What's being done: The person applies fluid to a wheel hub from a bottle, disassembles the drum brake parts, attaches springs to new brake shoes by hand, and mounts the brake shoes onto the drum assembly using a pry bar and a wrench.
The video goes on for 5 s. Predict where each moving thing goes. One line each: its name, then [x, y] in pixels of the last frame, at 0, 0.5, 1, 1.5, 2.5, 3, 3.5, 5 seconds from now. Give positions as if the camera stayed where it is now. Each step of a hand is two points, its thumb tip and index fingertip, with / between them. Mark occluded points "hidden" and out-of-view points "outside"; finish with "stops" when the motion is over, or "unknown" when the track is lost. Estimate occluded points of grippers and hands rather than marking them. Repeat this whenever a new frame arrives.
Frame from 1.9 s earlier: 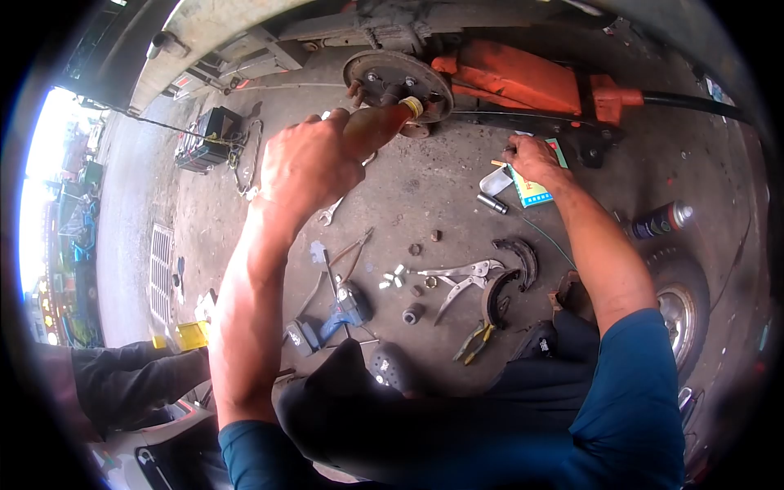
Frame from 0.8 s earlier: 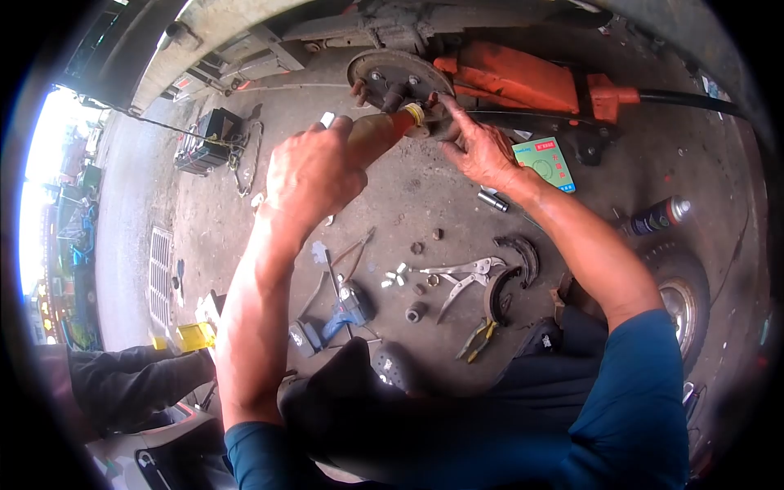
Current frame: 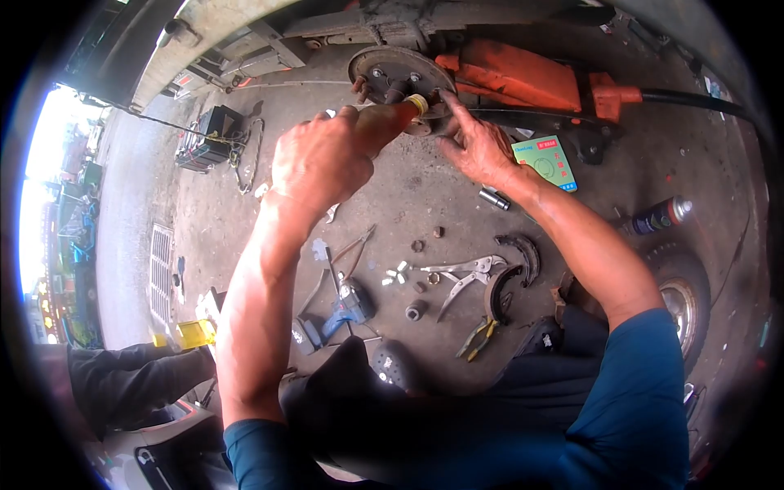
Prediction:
plastic squeeze bottle with yellow cap: [377, 126] [351, 145] [342, 162] [345, 167] [380, 127] [353, 154] [328, 163] [295, 113]
left hand: [358, 160]/[355, 120] [340, 189]/[322, 142] [335, 210]/[312, 159] [337, 211]/[315, 164] [349, 159]/[349, 114] [345, 198]/[324, 157] [324, 208]/[304, 166] [267, 138]/[272, 110]
right hand: [443, 145]/[448, 94] [446, 143]/[439, 92] [460, 105]/[453, 120] [470, 107]/[441, 113] [423, 138]/[454, 100] [426, 141]/[443, 96] [471, 101]/[451, 118] [334, 119]/[364, 84]

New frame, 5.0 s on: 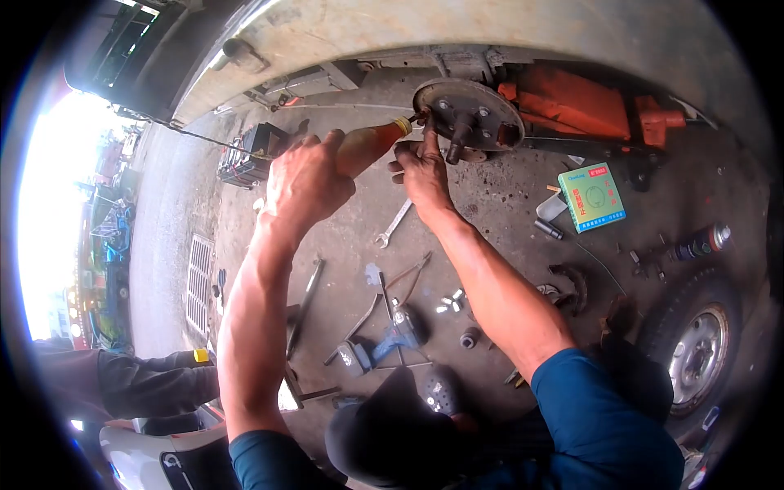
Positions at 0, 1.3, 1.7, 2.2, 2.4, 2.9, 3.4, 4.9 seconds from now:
plastic squeeze bottle with yellow cap: [364, 147] [360, 156] [370, 157] [372, 161] [372, 155] [374, 194] [539, 241] hidden
left hand: [335, 172]/[339, 143] [342, 189]/[340, 149] [347, 186]/[347, 151] [350, 193]/[349, 153] [351, 189]/[352, 155] [372, 231]/[352, 194] [434, 305]/[432, 269] [390, 251]/[383, 236]
right hand: [401, 152]/[429, 115] [408, 155]/[434, 126] [410, 163]/[433, 124] [414, 167]/[434, 127] [411, 158]/[429, 128] [405, 214]/[415, 188] [530, 273]/[537, 224] [643, 358]/[654, 359]

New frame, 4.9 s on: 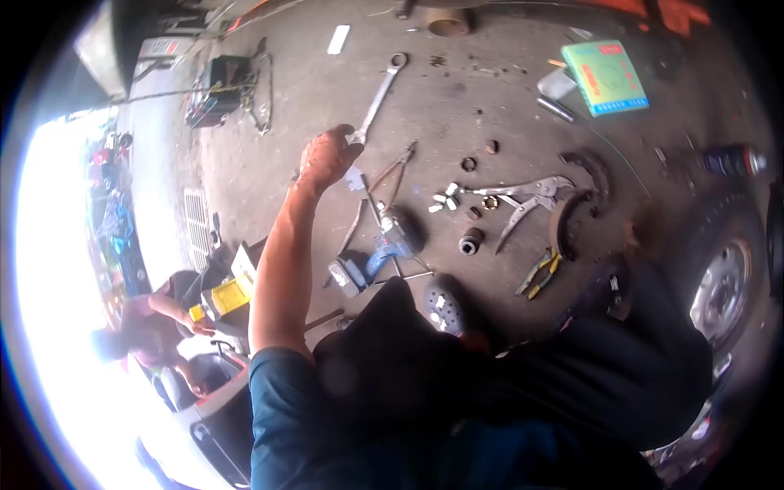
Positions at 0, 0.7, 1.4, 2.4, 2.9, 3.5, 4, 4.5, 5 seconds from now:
steel pry bar with curved tip: [349, 236] [346, 238] [341, 250] [396, 119] [402, 100] [395, 111] [468, 114] [500, 124] [477, 73]
left hand: [358, 149]/[349, 133] [357, 232]/[349, 222] [345, 240]/[344, 237] [395, 180]/[395, 159] [415, 175]/[403, 158] [397, 178]/[407, 169] [445, 201]/[473, 195] [484, 210]/[482, 197] [466, 170]/[450, 150]
right hand: [670, 278]/[680, 282] [646, 202]/[657, 202] [667, 260]/[673, 260] [377, 70]/[376, 89] [380, 31]/[379, 54] [382, 38]/[390, 51] [454, 32]/[457, 47] [472, 63]/[468, 70] [481, 47]/[449, 74]

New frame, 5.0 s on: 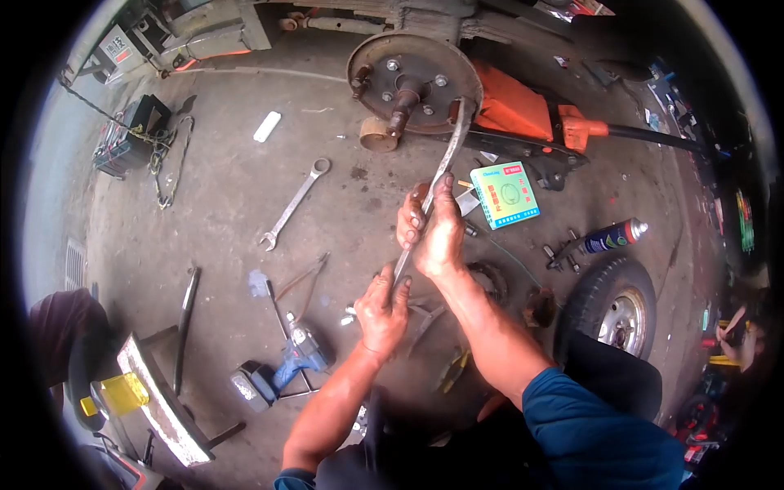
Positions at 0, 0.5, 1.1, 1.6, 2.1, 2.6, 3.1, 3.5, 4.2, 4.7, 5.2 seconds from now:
steel pry bar with curved tip: [432, 196] [433, 186] [380, 186] [403, 167] [435, 201] [435, 205] [405, 188] [317, 171] [340, 181] [324, 184] [379, 226]
left hand: [405, 282]/[390, 264] [398, 267]/[384, 249] [392, 279]/[378, 265] [421, 274]/[401, 257] [414, 304]/[397, 284] [404, 297]/[390, 272] [372, 294]/[356, 266] [315, 254]/[317, 243] [354, 268]/[365, 283] [332, 259]/[342, 264] [371, 297]/[368, 302]
right hand: [453, 177]/[417, 195] [457, 166]/[417, 187] [385, 134]/[361, 164] [418, 119]/[388, 153] [456, 166]/[427, 192] [465, 165]/[430, 193] [437, 141]/[397, 165] [331, 101]/[317, 134] [343, 106]/[335, 140] [326, 117]/[317, 149] [384, 171]/[371, 195]

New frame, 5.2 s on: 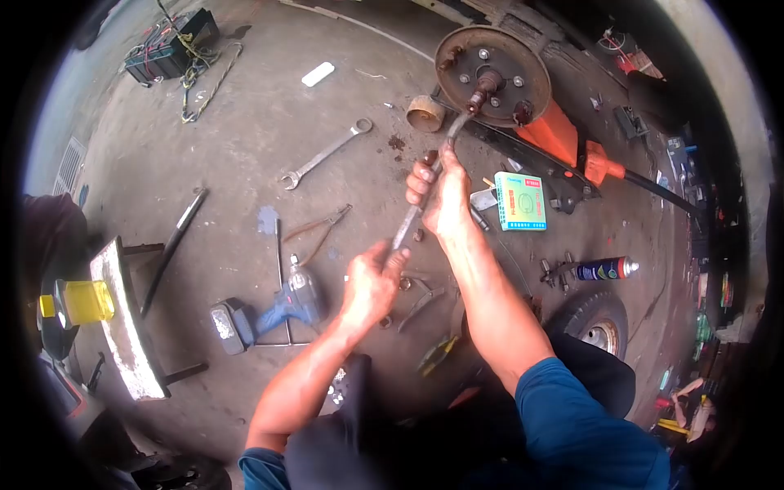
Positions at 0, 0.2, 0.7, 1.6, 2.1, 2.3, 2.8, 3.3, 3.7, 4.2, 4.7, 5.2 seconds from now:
steel pry bar with curved tip: [429, 186] [397, 159] [468, 196] [429, 187] [430, 188] [450, 193] [466, 208] [399, 176] [368, 195] [383, 166] [470, 139] [489, 156]
left hand: [401, 251]/[393, 257] [368, 229]/[353, 209] [430, 268]/[419, 247] [404, 250]/[393, 241] [408, 250]/[398, 244] [415, 251]/[406, 246] [426, 260]/[417, 244] [385, 253]/[381, 263] [367, 258]/[362, 273] [399, 233]/[397, 242] [441, 231]/[425, 231] [455, 253]/[442, 223]
right hand: [447, 140]/[429, 157] [426, 117]/[401, 135] [490, 150]/[469, 170] [456, 138]/[437, 155] [459, 142]/[443, 156] [483, 145]/[463, 158] [497, 163]/[476, 174] [429, 172]/[408, 177] [462, 198]/[455, 200] [483, 200]/[483, 198] [478, 139]/[450, 143] [503, 149]/[468, 163]

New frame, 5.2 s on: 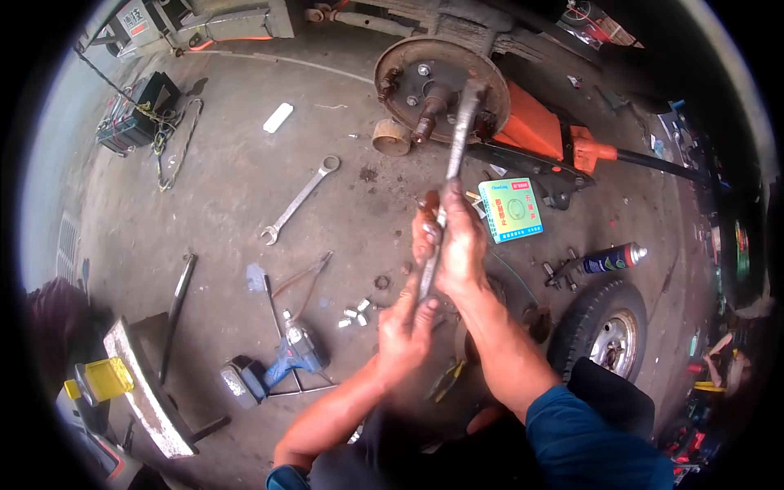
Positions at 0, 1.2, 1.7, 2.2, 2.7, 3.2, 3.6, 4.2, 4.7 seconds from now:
steel pry bar with curved tip: [448, 190] [448, 214] [428, 215] [419, 217] [421, 215] [417, 240] [416, 231] [387, 232] [385, 225]
left hand: [431, 301]/[413, 269] [408, 314]/[393, 284] [396, 312]/[382, 286] [390, 323]/[378, 297] [391, 303]/[377, 275] [405, 305]/[402, 291] [409, 304]/[410, 297] [391, 304]/[389, 293] [386, 300]/[399, 301]
right hand: [460, 182]/[425, 206] [458, 193]/[428, 217] [435, 195]/[409, 220] [430, 201]/[401, 227] [430, 196]/[403, 218] [412, 206]/[403, 223] [411, 201]/[405, 221] [384, 199]/[379, 220] [384, 198]/[377, 214]

